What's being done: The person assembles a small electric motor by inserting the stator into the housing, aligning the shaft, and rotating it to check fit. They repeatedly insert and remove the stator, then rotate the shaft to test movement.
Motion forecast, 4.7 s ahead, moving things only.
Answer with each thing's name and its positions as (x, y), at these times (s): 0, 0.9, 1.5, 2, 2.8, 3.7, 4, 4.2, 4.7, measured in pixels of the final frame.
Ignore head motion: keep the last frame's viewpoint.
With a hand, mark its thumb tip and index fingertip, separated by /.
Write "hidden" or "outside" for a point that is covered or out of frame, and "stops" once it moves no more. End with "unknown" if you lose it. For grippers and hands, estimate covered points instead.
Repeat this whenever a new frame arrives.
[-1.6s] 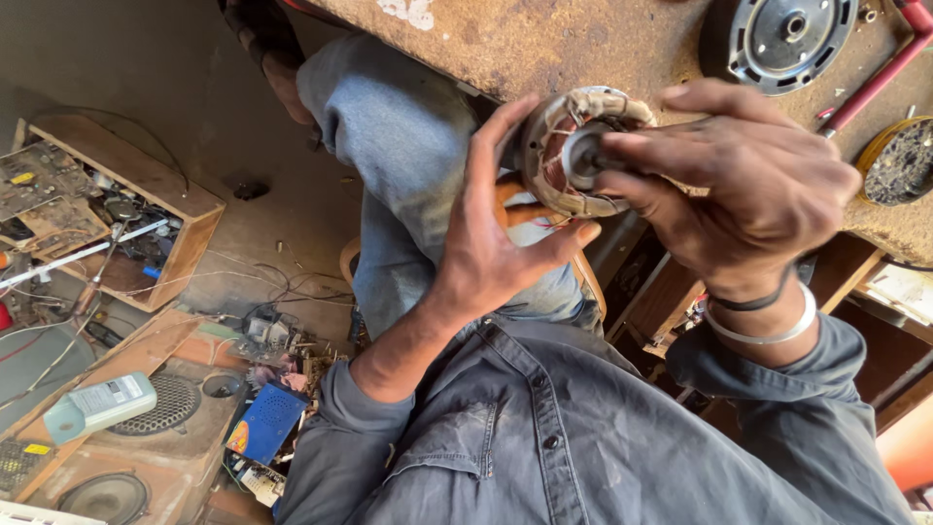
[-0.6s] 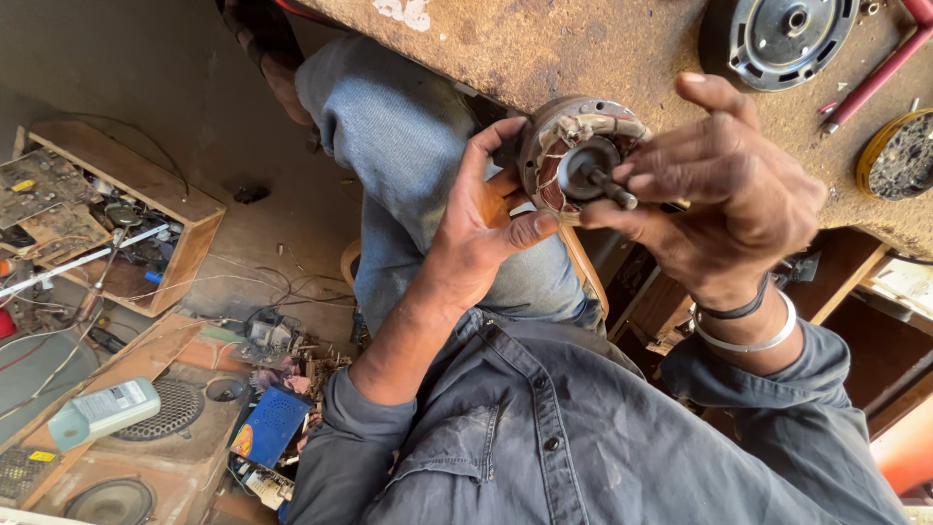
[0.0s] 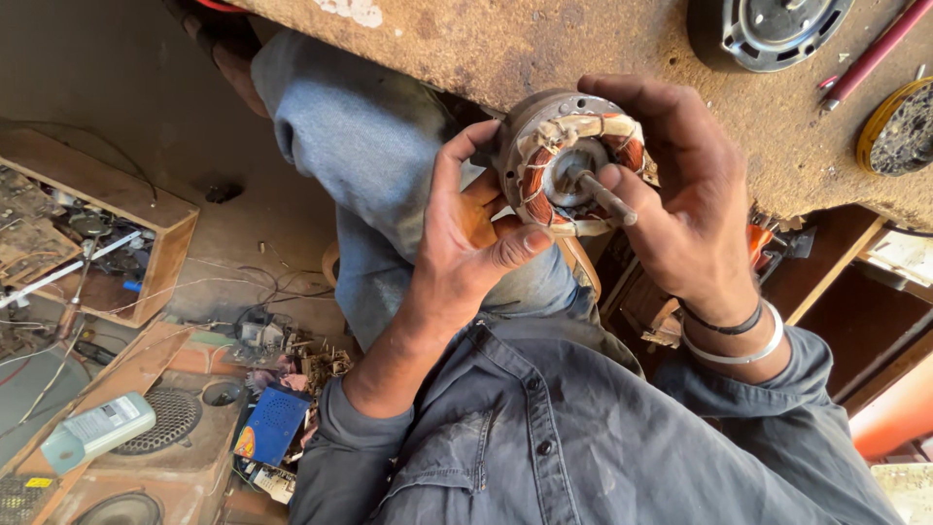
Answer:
motor body with copper-wound stator and shaft: (571, 163) (564, 167) (566, 182) (566, 187) (563, 178) (562, 180) (563, 182) (561, 179) (558, 174)
left hand: (546, 241)/(498, 127) (538, 244)/(494, 129) (537, 250)/(499, 145) (538, 250)/(502, 143) (533, 249)/(495, 139) (533, 249)/(497, 140) (536, 247)/(499, 141) (529, 244)/(492, 139) (525, 242)/(491, 135)
right hand: (603, 169)/(611, 92) (586, 160)/(598, 99) (671, 141)/(676, 91) outside outside outside unknown

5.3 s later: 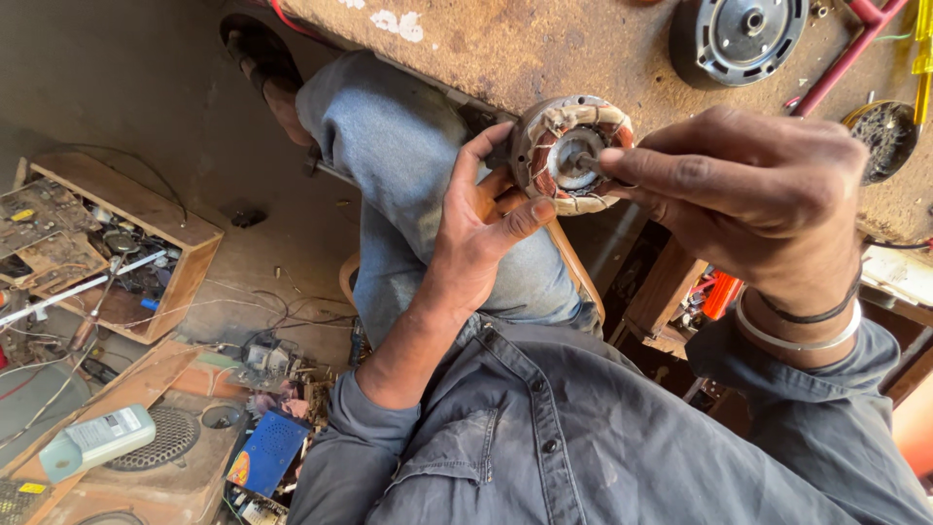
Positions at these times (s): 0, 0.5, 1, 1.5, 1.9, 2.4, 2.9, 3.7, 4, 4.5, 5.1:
motor body with copper-wound stator and shaft: (573, 155) (573, 156) (572, 157) (569, 154) (574, 157) (555, 156) (529, 148) (530, 158) (525, 156) (523, 145) (556, 158)
black vented motor end cover: (741, 32) (741, 32) (741, 32) (741, 32) (741, 32) (670, 185) (602, 176) (607, 175) (589, 187) (581, 171) (573, 220)
left hand: (545, 209)/(512, 127) (543, 210)/(511, 128) (542, 214)/(511, 130) (541, 211)/(510, 127) (545, 210)/(513, 128) (536, 210)/(508, 128) (541, 208)/(510, 126) (514, 198)/(514, 121) (572, 199)/(524, 121) (568, 186)/(522, 122) (577, 255)/(538, 144)
right hand: (641, 179)/(622, 150) (620, 197)/(614, 151) (629, 200)/(612, 160) (596, 182)/(581, 145) (711, 111)/outside (649, 252)/(723, 74) (608, 240)/(625, 88) (642, 227)/(561, 117) (601, 242)/(545, 111) (600, 125)/(573, 102) (651, 164)/(580, 101)

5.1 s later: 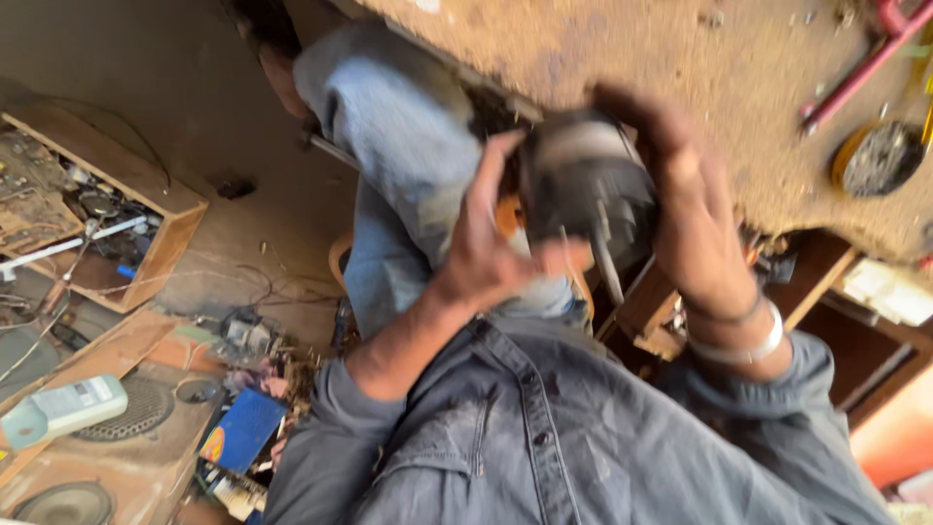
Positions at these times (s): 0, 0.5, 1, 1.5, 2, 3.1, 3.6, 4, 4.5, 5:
motor body with copper-wound stator and shaft: (574, 143) (564, 166) (523, 129) (507, 115) (506, 111) (515, 119) (514, 119) (517, 111) (550, 162) (547, 159)
black vented motor end cover: (592, 207) (587, 219) (562, 175) (555, 158) (553, 154) (559, 162) (559, 161) (562, 154) (566, 225) (560, 217)
left hand: (589, 245)/(552, 128) (592, 247)/(528, 127) (580, 198)/(482, 100) (560, 159)/(450, 87) (562, 164)/(448, 87) (569, 167)/(466, 94) (565, 168)/(465, 95) (562, 159)/(461, 88) (559, 263)/(503, 127) (566, 243)/(514, 124)
right hand: (685, 151)/(603, 84) (708, 156)/(591, 109) (634, 161)/(616, 105) (594, 168)/(600, 214) (582, 179)/(588, 200) (579, 182)/(582, 213) (579, 181)/(579, 213) (570, 181)/(581, 172) (629, 325)/(601, 98) (639, 165)/(574, 97)

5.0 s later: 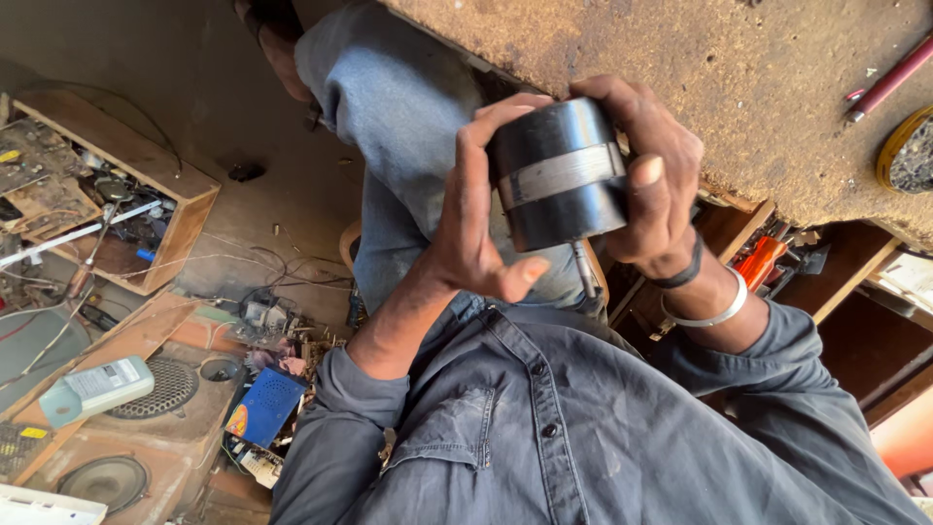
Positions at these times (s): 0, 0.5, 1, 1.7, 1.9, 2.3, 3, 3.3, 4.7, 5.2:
motor body with copper-wound stator and shaft: (555, 152) (489, 122) (495, 116) (491, 102) (489, 104) (506, 108) (547, 72) (546, 72) (561, 81) (560, 86)
black vented motor end cover: (569, 213) (526, 172) (538, 162) (535, 150) (530, 152) (548, 156) (588, 120) (590, 118) (598, 126) (597, 129)
left hand: (575, 239)/(520, 114) (559, 192)/(449, 95) (571, 179)/(444, 80) (564, 193)/(441, 81) (553, 204)/(435, 81) (584, 178)/(452, 79) (582, 154)/(519, 40) (573, 147)/(515, 35) (586, 155)/(532, 32) (584, 152)/(529, 33)
right hand: (653, 159)/(585, 84) (579, 228)/(583, 206) (564, 187)/(571, 213) (568, 176)/(562, 225) (553, 183)/(552, 201) (566, 188)/(561, 190) (617, 142)/(596, 187) (597, 148)/(614, 154) (593, 153)/(593, 170) (592, 154)/(588, 170)

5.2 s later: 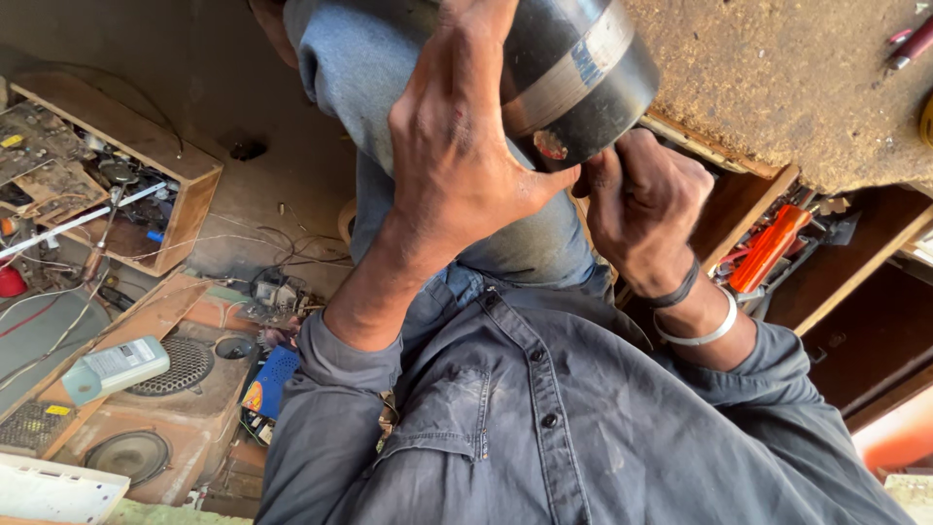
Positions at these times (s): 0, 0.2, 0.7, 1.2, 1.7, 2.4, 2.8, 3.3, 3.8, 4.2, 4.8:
motor body with copper-wound stator and shaft: (557, 61) (559, 66) (558, 70) (559, 71) (558, 71) (535, 52) (570, 104) (540, 122) (530, 131) (536, 127) (591, 112)
black vented motor end cover: (599, 111) (600, 117) (600, 121) (600, 121) (599, 122) (598, 115) (657, 98) (627, 115) (617, 127) (632, 129) (793, 134)
left hand: (585, 137)/(510, 4) (572, 144)/(516, 6) (568, 151)/(512, 6) (573, 148)/(514, 6) (572, 146)/(513, 8) (594, 165)/outside (639, 241)/(566, 49) (627, 205)/(568, 31) (632, 212)/(572, 33) (632, 198)/(572, 31) (619, 196)/(570, 33)
right hand: (595, 138)/(592, 155) (594, 142)/(593, 155) (595, 143)/(593, 158) (596, 145)/(595, 159) (595, 146)/(590, 167) (579, 202)/(753, 39) (582, 209)/outside (577, 218)/(651, 92) (560, 227)/(673, 142) (572, 224)/(662, 150) (704, 234)/outside

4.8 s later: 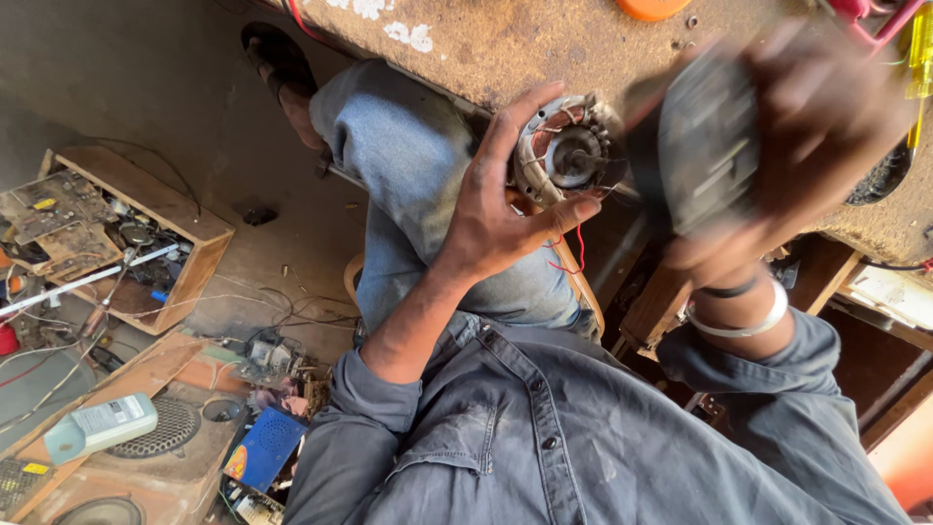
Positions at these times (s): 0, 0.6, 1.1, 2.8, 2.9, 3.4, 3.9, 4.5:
motor body with copper-wound stator and shaft: (569, 152) (580, 153) (580, 154) (583, 163) (582, 163) (571, 157) (533, 157) (530, 167)
black vented motor end cover: (697, 146) (748, 58) (748, 58) (748, 58) (748, 58) (716, 132) (608, 165) (589, 166)
left hand: (593, 214)/(551, 98) (603, 216)/(550, 97) (610, 226)/(552, 97) (599, 229)/(559, 98) stops
right hand: (650, 217)/(815, 68) (680, 125)/(729, 67) (607, 187)/(605, 146) (736, 82)/outside (728, 103)/outside (664, 182)/(766, 43) (580, 244)/(616, 91) (592, 244)/(573, 103)

